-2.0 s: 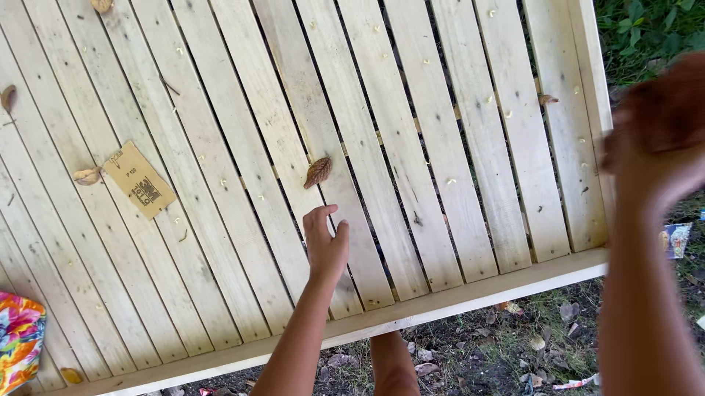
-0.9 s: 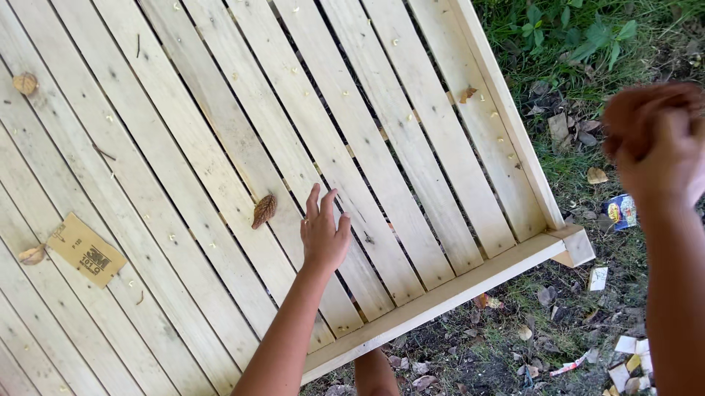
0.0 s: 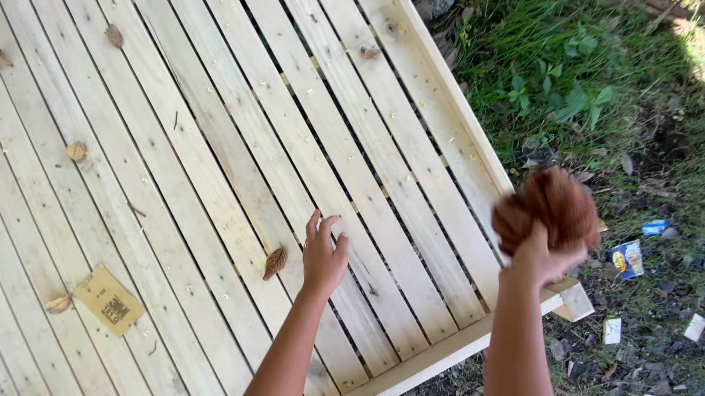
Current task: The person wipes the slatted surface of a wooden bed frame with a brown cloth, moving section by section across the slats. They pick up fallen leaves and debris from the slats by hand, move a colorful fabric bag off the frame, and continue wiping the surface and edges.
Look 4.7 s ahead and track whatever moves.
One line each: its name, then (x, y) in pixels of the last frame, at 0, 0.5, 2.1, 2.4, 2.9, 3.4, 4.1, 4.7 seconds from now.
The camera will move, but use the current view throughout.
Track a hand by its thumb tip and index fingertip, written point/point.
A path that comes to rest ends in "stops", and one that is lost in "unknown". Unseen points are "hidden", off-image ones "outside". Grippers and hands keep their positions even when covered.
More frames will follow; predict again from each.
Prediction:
brown cloth: (546, 211) (394, 88) (187, 353) (190, 269) (280, 391) (166, 236) (307, 218) (165, 306)
left hand: (343, 235)/(336, 218) (330, 239)/(325, 225) (159, 341)/(147, 329) (157, 355)/(149, 343) (160, 349)/(152, 338) (148, 291)/(137, 283) (153, 274)/(141, 252) outside
right hand: (534, 224)/(583, 233) (410, 113)/(429, 89) (207, 367)/(192, 356) (216, 270)/(223, 255) (289, 358)/(279, 361) (200, 242)/(186, 221) (301, 197)/(294, 199) (176, 284)/(177, 292)

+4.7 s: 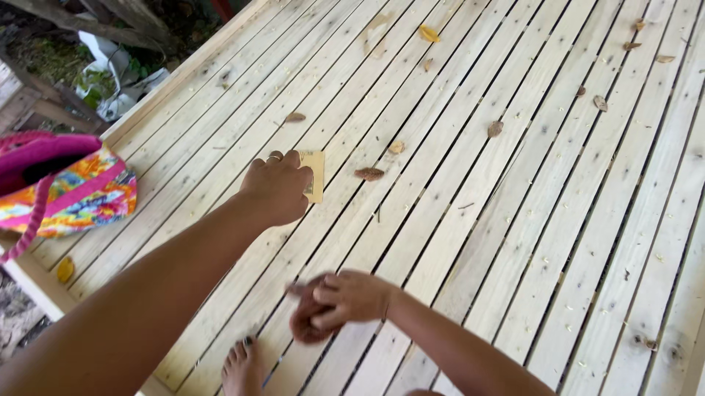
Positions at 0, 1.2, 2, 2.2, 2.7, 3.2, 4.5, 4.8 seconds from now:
brown cloth: (312, 310) (424, 166) (405, 182) (405, 182) (402, 167) (160, 340) (372, 91) (128, 367)
tan 3M sandpaper sheet: (312, 176) (332, 212) (320, 178) (316, 175) (320, 157) (174, 159) (150, 200) (123, 197)
left hand: (296, 201)/(300, 188) (338, 206)/(337, 165) (326, 209)/(313, 164) (319, 204)/(297, 160) (305, 181)/(298, 163) (165, 162)/(166, 171) (139, 213)/(146, 204) (101, 216)/(92, 200)
right hand: (333, 308)/(328, 313) (435, 192)/(439, 175) (398, 208)/(422, 190) (399, 208)/(424, 190) (390, 180)/(417, 161) (184, 330)/(175, 328) (372, 115)/(382, 97) (150, 366)/(141, 360)

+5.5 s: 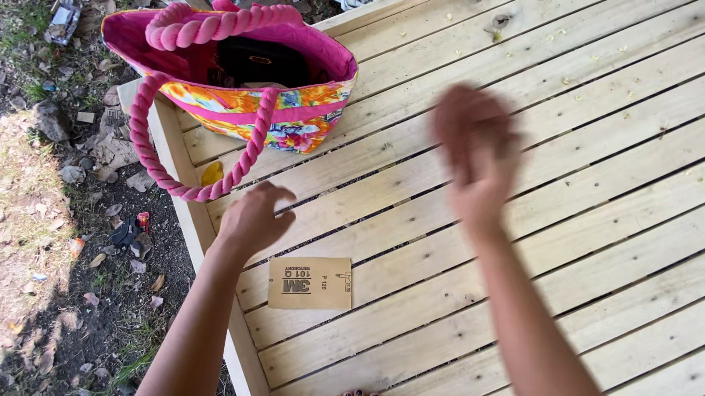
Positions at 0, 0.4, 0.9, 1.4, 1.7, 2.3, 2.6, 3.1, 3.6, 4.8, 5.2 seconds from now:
brown cloth: (468, 126) (440, 133) (415, 118) (265, 82) (189, 111) (190, 93) (271, 52) (269, 40) outside (385, 108) (350, 139)
pink floral fabric bag: (240, 82) (248, 80) (239, 54) outside outside (13, 145) (1, 138) outside (75, 35) (218, 128) (224, 132)
left hand: (289, 220)/(291, 202) (249, 131)/(216, 99) outside outside outside outside outside outside outside outside (149, 42)/(138, 25)
right hand: (462, 154)/(474, 120) (455, 156)/(454, 139) (417, 142)/(424, 106) (280, 71)/(273, 80) (200, 132)/(182, 95) (222, 104)/(211, 101) (275, 96)/(262, 71) (266, 82)/(257, 63) outside unknown

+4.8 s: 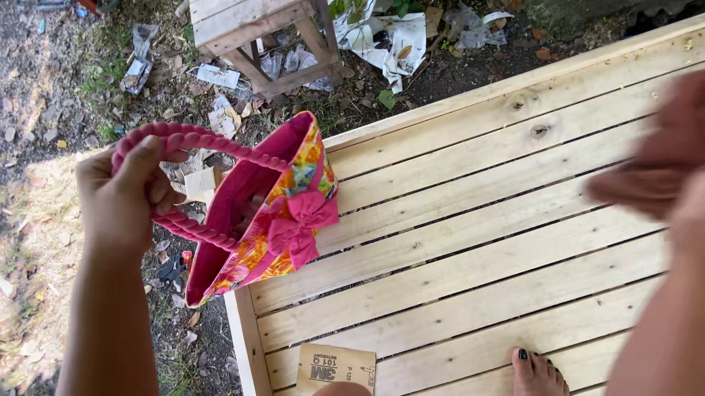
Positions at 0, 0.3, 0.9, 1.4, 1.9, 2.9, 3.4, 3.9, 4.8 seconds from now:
brown cloth: (421, 199) (385, 224) (482, 172) (480, 175) (424, 231) outside (374, 153) (668, 104) (555, 128)
tan 3M sandpaper sheet: (336, 369) (336, 369) (347, 374) (365, 290) (356, 251) stops
left hand: (152, 138)/(172, 144) (221, 168)/(215, 160) outside/(366, 356) (370, 307)/(372, 275) (401, 200)/(396, 172) (429, 202)/(408, 175) (429, 211)/(407, 187) (430, 200)/(410, 172) (432, 202)/(412, 171)

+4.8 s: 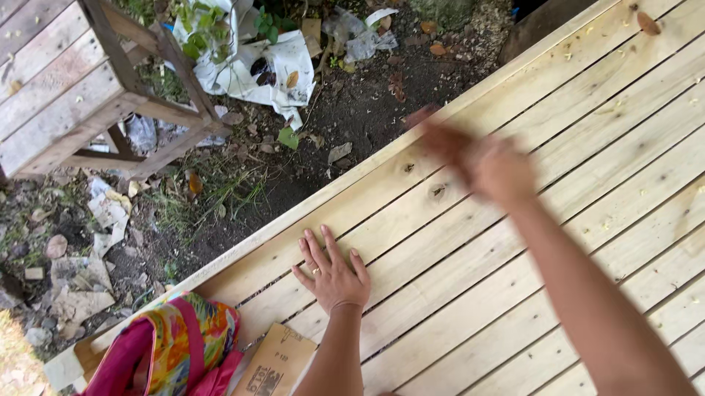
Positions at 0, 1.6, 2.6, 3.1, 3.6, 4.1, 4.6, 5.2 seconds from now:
brown cloth: (452, 146) (462, 366) outside outside outside outside outside outside
left hand: (351, 255)/(321, 228) (324, 246)/(295, 215) (452, 311)/(470, 288) (486, 331)/(507, 312) (506, 356)/(528, 341) outside/(577, 395) outside outside/(585, 391)
right hand: (483, 165)/(502, 151) outside/(415, 366) outside/(581, 380) outside/(594, 395) outside outside outside outside

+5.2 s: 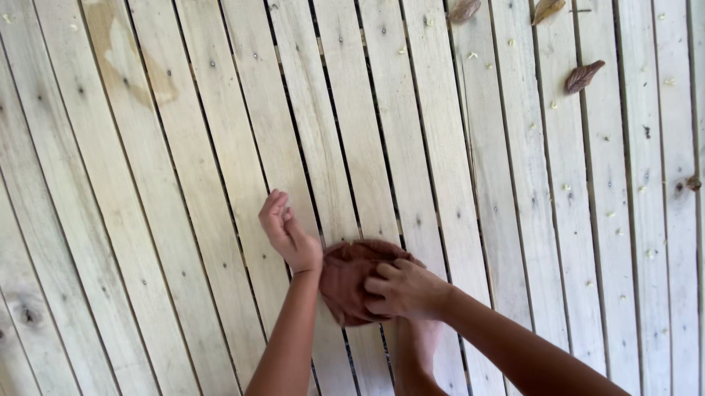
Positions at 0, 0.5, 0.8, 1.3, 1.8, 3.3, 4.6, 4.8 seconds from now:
brown cloth: (361, 282) (500, 101) (339, 258) (316, 90) hidden (671, 379) outside outside
left hand: (286, 214)/(285, 194) (318, 125)/(323, 105) (295, 119)/(289, 88) (279, 138)/(268, 107) (264, 138)/(255, 108) (468, 154)/(483, 123) (504, 139)/(507, 111) (532, 149)/(557, 109)
right hand: (393, 302)/(374, 283) (494, 172)/(484, 132) (363, 250)/(348, 245) (341, 125)/(327, 116) unknown

